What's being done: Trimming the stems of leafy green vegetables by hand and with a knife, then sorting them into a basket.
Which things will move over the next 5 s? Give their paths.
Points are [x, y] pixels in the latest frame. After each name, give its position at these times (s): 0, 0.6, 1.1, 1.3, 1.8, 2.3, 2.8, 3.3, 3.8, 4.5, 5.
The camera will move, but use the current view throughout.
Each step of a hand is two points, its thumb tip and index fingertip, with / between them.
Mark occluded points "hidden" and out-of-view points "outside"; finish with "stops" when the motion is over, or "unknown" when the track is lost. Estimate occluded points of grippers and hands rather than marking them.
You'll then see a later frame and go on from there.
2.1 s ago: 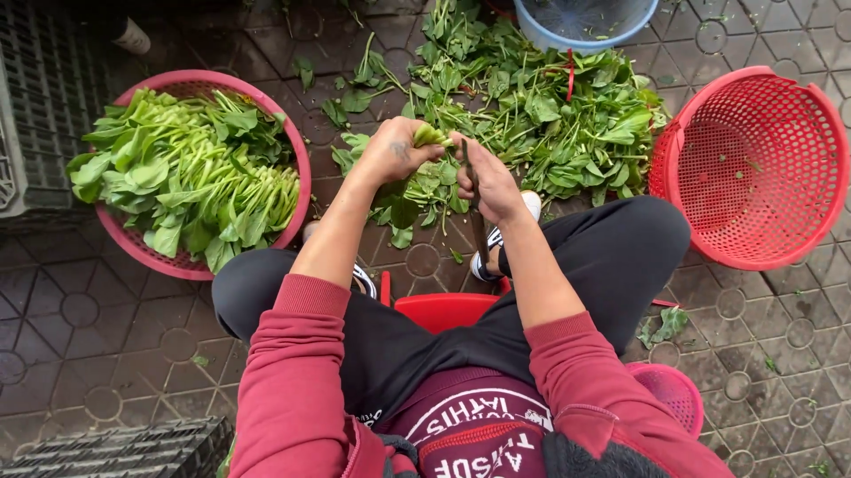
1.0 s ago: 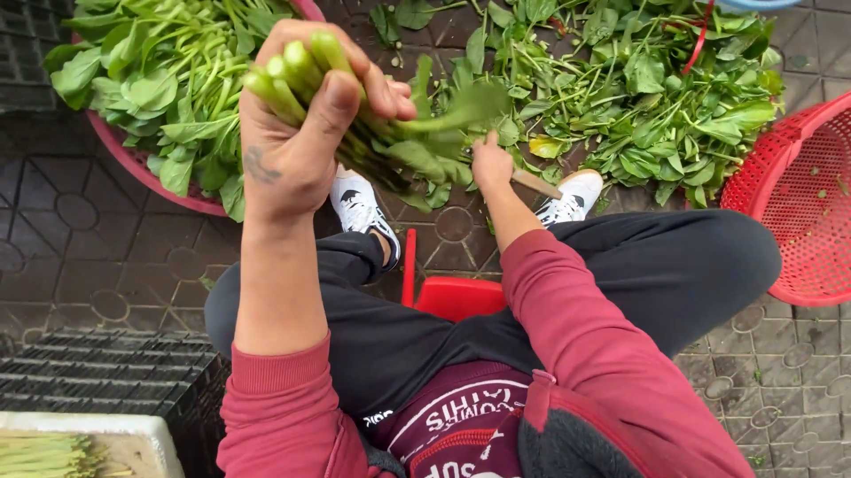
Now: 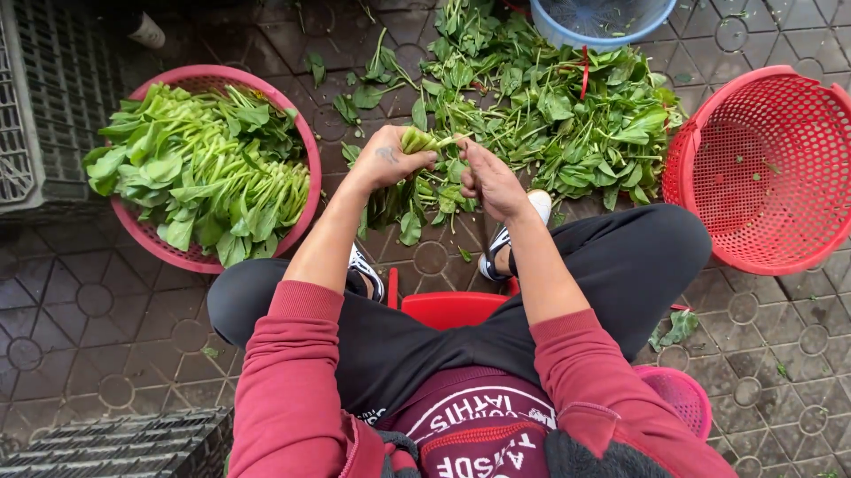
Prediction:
knife with wooden handle: hidden hidden [479, 179] [479, 181] [481, 188] [482, 196] [471, 212] [470, 199] hidden hidden [456, 209]
thick bunch of leafy greens: [410, 159] [419, 168] [402, 170] [340, 127] [269, 97] [418, 156] [415, 153] [422, 162] [345, 135] [281, 114] [389, 157]
left hand: [433, 158]/[434, 150] [449, 172]/[446, 168] [431, 167]/[426, 170] [362, 115]/[360, 99] [274, 74]/[276, 67] [447, 159]/[433, 156] [437, 152]/[429, 151] [446, 159]/[443, 154] [374, 130]/[374, 124] [312, 89]/[309, 83] [407, 119]/[403, 111]
right hand: [470, 145]/[458, 136] [474, 137]/[464, 142] [484, 115]/[486, 128] [456, 156]/[458, 147] [423, 178]/[423, 174] [447, 147]/[450, 143] [455, 140]/[445, 128] [455, 147]/[455, 144] [443, 118]/[444, 103] [421, 191]/[425, 191] [430, 152]/[429, 152]

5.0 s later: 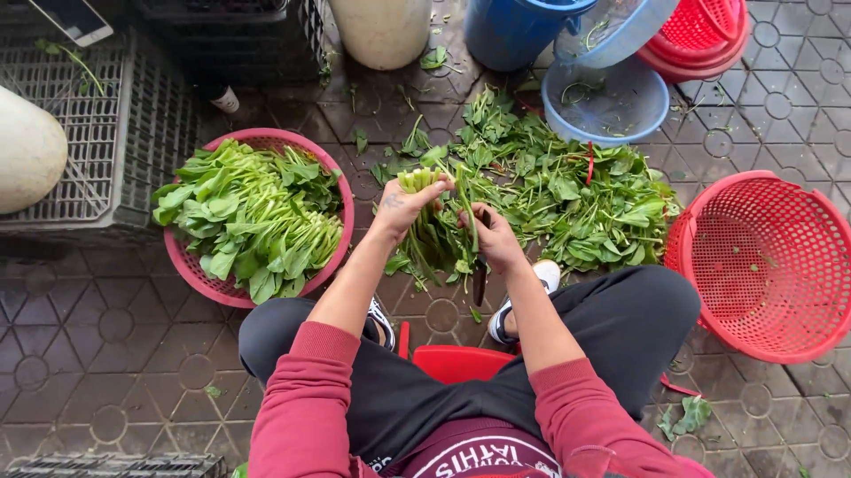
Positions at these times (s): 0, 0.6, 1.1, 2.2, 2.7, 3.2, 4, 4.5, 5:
knife with wooden handle: [480, 266] [482, 267] hidden [490, 243] [512, 212] [484, 209] [484, 201] [485, 198] [492, 257]
thick bunch of leafy greens: [428, 212] [428, 212] [421, 206] [446, 210] [404, 196] [439, 212] [311, 141] [345, 140] [432, 228]
left hand: [448, 182]/[444, 176] [444, 182]/[436, 181] [440, 186]/[432, 179] [472, 199]/[464, 190] [433, 190]/[425, 175] [457, 191]/[454, 182] [283, 124]/[289, 113] [377, 134]/[366, 122] [451, 239]/[447, 228]
right hand: [461, 213]/[459, 214] [446, 219]/[449, 212] [484, 212]/[473, 214] [478, 201]/[482, 188] [482, 202]/[487, 196] [452, 193]/[458, 185] [454, 221]/[454, 221] [465, 197]/[467, 195] [466, 222]/[464, 210]

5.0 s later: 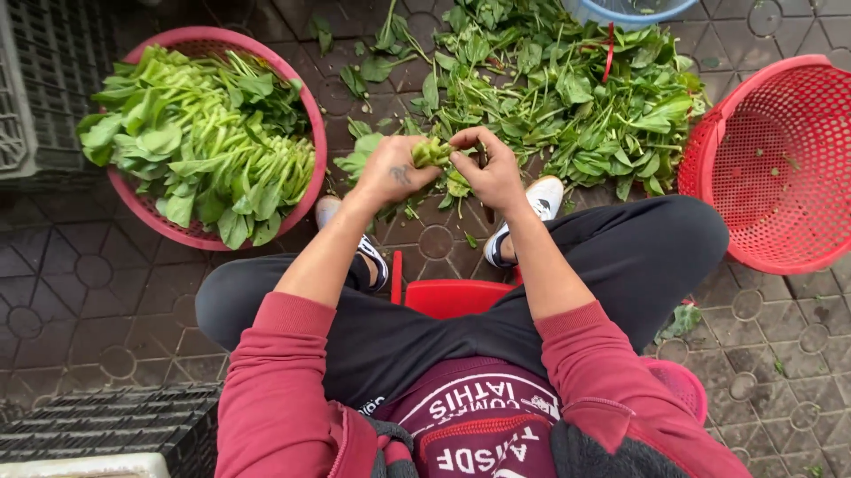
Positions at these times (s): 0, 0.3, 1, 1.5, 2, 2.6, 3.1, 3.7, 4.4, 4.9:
knife with wooden handle: [487, 193] [479, 157] [483, 218] [472, 165] hidden hidden hidden hidden hidden [502, 181]
thick bunch of leafy greens: [415, 159] [418, 164] [420, 166] [293, 123] [276, 90] [261, 79] [262, 73] [253, 77] [264, 91] [264, 91]
left hand: [438, 171]/[433, 157] [438, 172]/[432, 164] [445, 172]/[443, 161] [319, 99]/[307, 89] [256, 52]/[232, 83] [244, 55]/[202, 63] [278, 105]/[253, 72] [278, 114]/[267, 92] [303, 130]/[265, 98] [225, 155]/[182, 128]
right hand: [455, 151]/[452, 136] [461, 152]/[459, 134] [460, 143]/[456, 140] [474, 129]/[451, 145] [308, 77]/[320, 50] [263, 80]/[263, 56] [277, 84]/[261, 58] [250, 80]/[229, 67] [309, 66]/[299, 35] [458, 168]/[460, 161]

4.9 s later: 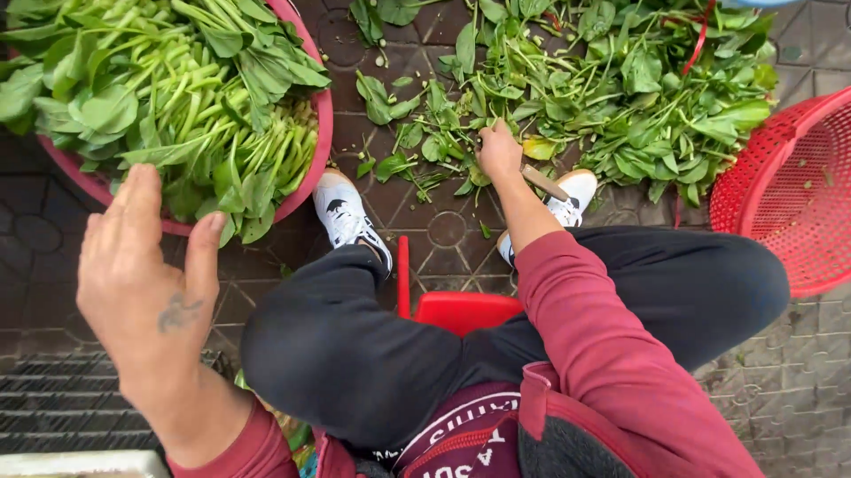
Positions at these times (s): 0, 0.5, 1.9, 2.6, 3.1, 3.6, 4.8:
knife with wooden handle: [529, 174] [566, 214] hidden [512, 173] [514, 212] [470, 197] [464, 124]
small bunch of leafy greens: hidden [496, 162] [359, 235] [427, 137] [446, 135] [442, 144] [352, 87]
left hand: [219, 213]/[152, 172] [490, 180]/[505, 133] [379, 235]/[391, 228] [469, 142]/[475, 132] [471, 123]/[462, 139] [454, 150]/[450, 154] [371, 78]/[382, 74]
right hand: [481, 150]/[485, 141] [510, 165]/[521, 178] [463, 21]/[473, 13] [483, 129]/[482, 125] [559, 160]/[495, 123] [478, 130]/[467, 122] [432, 114]/[428, 83]

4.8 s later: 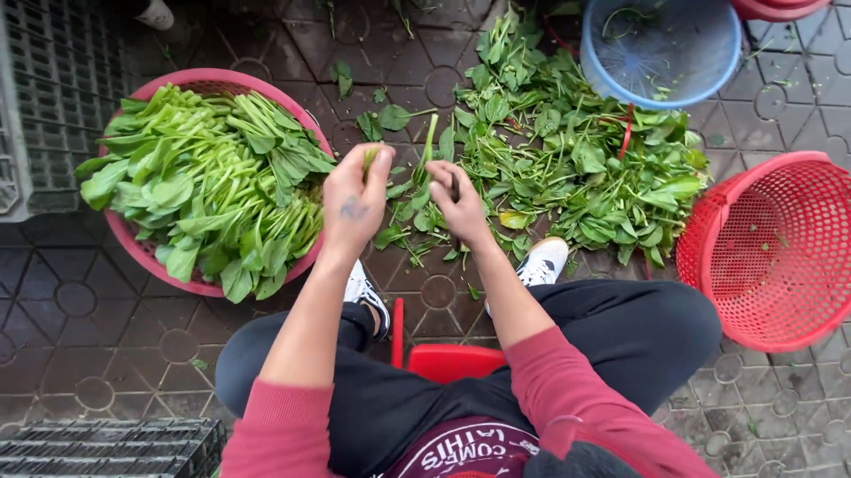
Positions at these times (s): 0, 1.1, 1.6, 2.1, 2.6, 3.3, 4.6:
knife with wooden handle: [456, 193] [468, 267] [477, 241] [484, 220] [489, 204] [493, 280] hidden
small bunch of leafy greens: [371, 162] [424, 207] [389, 201] [373, 186] [351, 221] [436, 202] [378, 165]
left hand: [385, 155]/[392, 153] [436, 209]/[429, 211] [416, 215]/[415, 214] [378, 202]/[386, 213] [350, 198]/[365, 211] [454, 192]/[459, 182] [393, 157]/[400, 168]
right hand: [431, 186]/[427, 163] [446, 209]/[440, 192] [502, 74]/[505, 79] [482, 76]/[489, 68] [462, 213]/[471, 209] [492, 204]/[469, 204] [450, 213]/[455, 211]

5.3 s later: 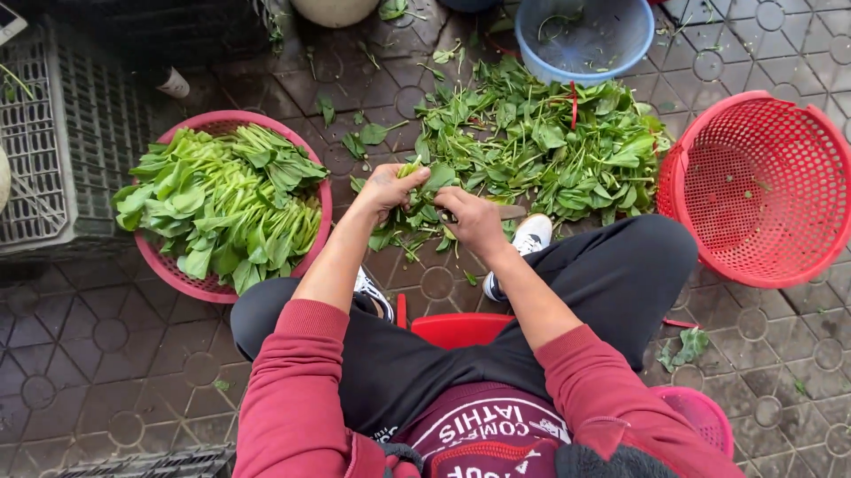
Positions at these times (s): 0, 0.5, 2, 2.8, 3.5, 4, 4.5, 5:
knife with wooden handle: [489, 212] [475, 218] [478, 211] [465, 249] [476, 232] [481, 238] [455, 247] hidden
small bunch of leafy greens: [415, 189] [417, 187] [433, 196] [422, 211] [174, 146] [220, 133] [253, 153] hidden
left hand: [428, 170]/[423, 177] [433, 175]/[434, 169] [453, 188]/[452, 194] [439, 198]/[440, 214] [178, 106]/[191, 116] [232, 127]/[201, 135] [281, 172]/[279, 168] [310, 223]/[299, 208]
right hand: [432, 213]/[434, 201] [462, 169]/[457, 161] [453, 171]/[452, 165] [444, 190]/[442, 193] [467, 178]/[456, 192] [471, 189]/[462, 203] [448, 221]/[435, 231] [429, 249]/[429, 237]

